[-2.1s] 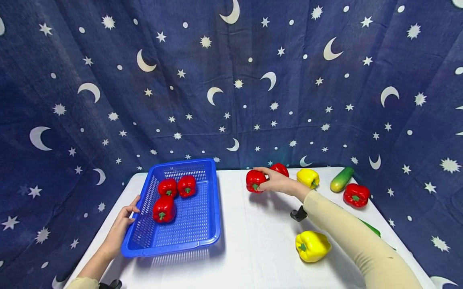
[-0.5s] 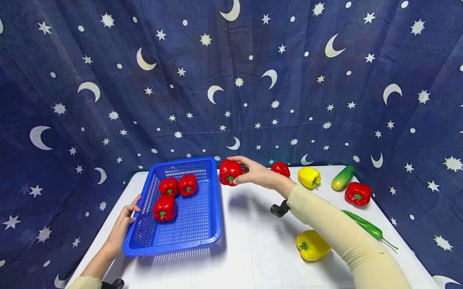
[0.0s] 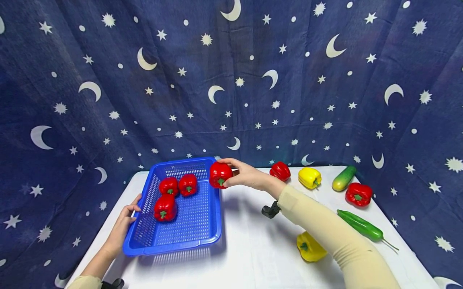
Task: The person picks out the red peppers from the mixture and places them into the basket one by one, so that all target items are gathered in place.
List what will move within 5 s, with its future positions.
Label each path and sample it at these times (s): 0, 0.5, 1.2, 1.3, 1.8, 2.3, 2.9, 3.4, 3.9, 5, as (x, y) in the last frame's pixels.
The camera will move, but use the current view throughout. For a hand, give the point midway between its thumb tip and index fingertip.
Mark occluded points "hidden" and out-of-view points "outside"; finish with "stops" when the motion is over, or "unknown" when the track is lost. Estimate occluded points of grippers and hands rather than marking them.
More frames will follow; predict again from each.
red bell pepper: (221, 175) (210, 177) (196, 181) (195, 181) (187, 184) (179, 185) (179, 193) (183, 201) (184, 205) (186, 207)
right hand: (222, 174) (211, 176) (196, 179) (195, 180) (187, 184) (178, 184) (180, 192) (184, 199) (185, 203) (189, 204)

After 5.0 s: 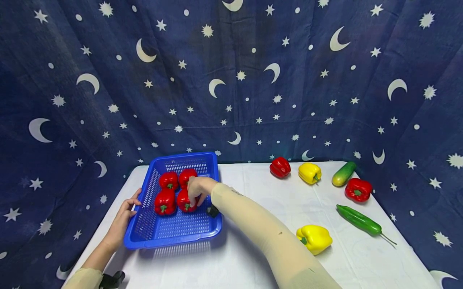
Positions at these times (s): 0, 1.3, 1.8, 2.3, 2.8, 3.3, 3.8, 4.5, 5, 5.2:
right hand: (190, 199) (187, 188) (191, 176) (208, 169) (229, 164) (248, 165) (266, 163) (284, 160) stops

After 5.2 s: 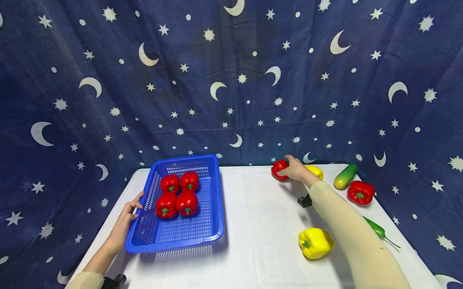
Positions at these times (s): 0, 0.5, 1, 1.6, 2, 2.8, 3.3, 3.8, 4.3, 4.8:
red bell pepper: (281, 170) (281, 170) (281, 171) (278, 173) (274, 177) (272, 182) stops
right hand: (285, 165) (285, 166) (285, 167) (282, 170) (276, 175) (272, 174) (270, 177) (270, 177) (269, 180) (270, 181)

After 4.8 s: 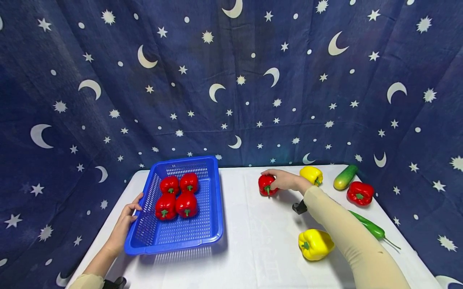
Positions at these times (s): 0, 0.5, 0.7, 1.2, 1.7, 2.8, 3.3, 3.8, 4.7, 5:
red bell pepper: (268, 185) (269, 185) (268, 185) (268, 185) (269, 185) (262, 176) (245, 175) (218, 184) (171, 208) (167, 218)
right hand: (269, 182) (270, 182) (270, 183) (270, 183) (270, 183) (264, 173) (247, 172) (220, 182) (175, 207) (168, 217)

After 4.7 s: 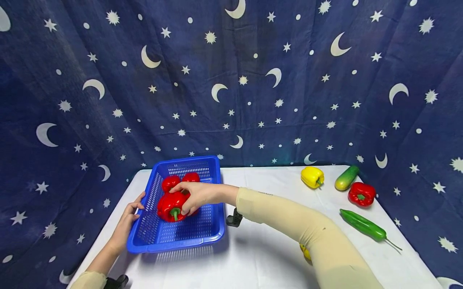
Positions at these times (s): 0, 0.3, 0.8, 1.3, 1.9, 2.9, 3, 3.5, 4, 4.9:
red bell pepper: (173, 207) (170, 217) (168, 225) (167, 228) (166, 230) stops
right hand: (177, 206) (171, 215) (168, 222) (166, 226) (166, 228) (164, 227) (165, 227) (166, 225) (166, 224) (178, 207)

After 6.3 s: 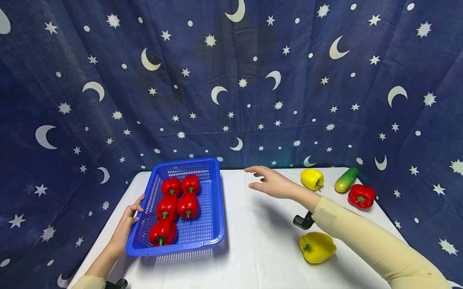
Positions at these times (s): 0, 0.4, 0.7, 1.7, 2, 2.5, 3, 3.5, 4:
red bell pepper: (362, 197) (362, 197) (362, 197) (362, 197) (362, 197) (359, 197) (354, 199) (353, 200) (352, 194)
right hand: (248, 178) (270, 174) (282, 172) (351, 169) (364, 182) (367, 194) (362, 197) (359, 198) (357, 192)

